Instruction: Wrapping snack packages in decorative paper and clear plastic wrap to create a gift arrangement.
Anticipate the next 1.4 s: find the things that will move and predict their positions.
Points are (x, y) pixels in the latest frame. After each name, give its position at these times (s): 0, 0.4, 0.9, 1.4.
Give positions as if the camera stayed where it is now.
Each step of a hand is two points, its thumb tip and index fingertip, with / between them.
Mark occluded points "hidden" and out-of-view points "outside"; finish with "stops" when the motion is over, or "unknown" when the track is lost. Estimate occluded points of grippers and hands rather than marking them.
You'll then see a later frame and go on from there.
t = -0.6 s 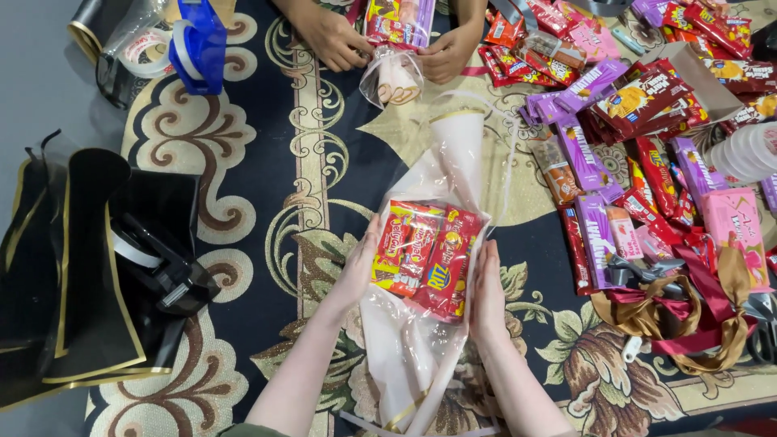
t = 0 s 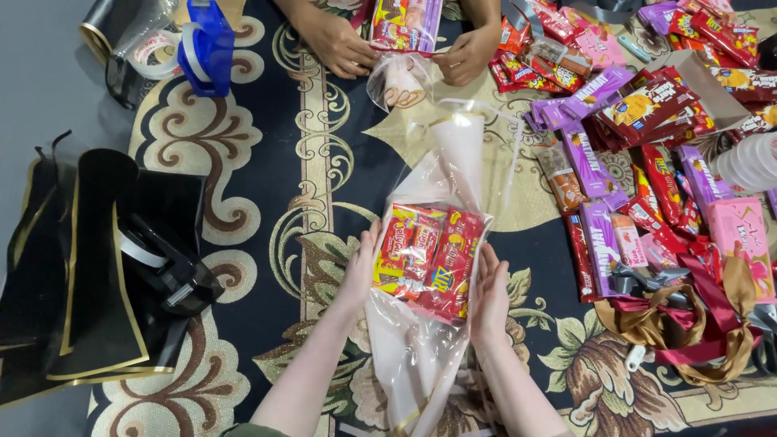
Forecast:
left hand: (369, 233)/(385, 218) (365, 249)/(376, 229) (378, 258)/(384, 238) (381, 247)/(385, 240)

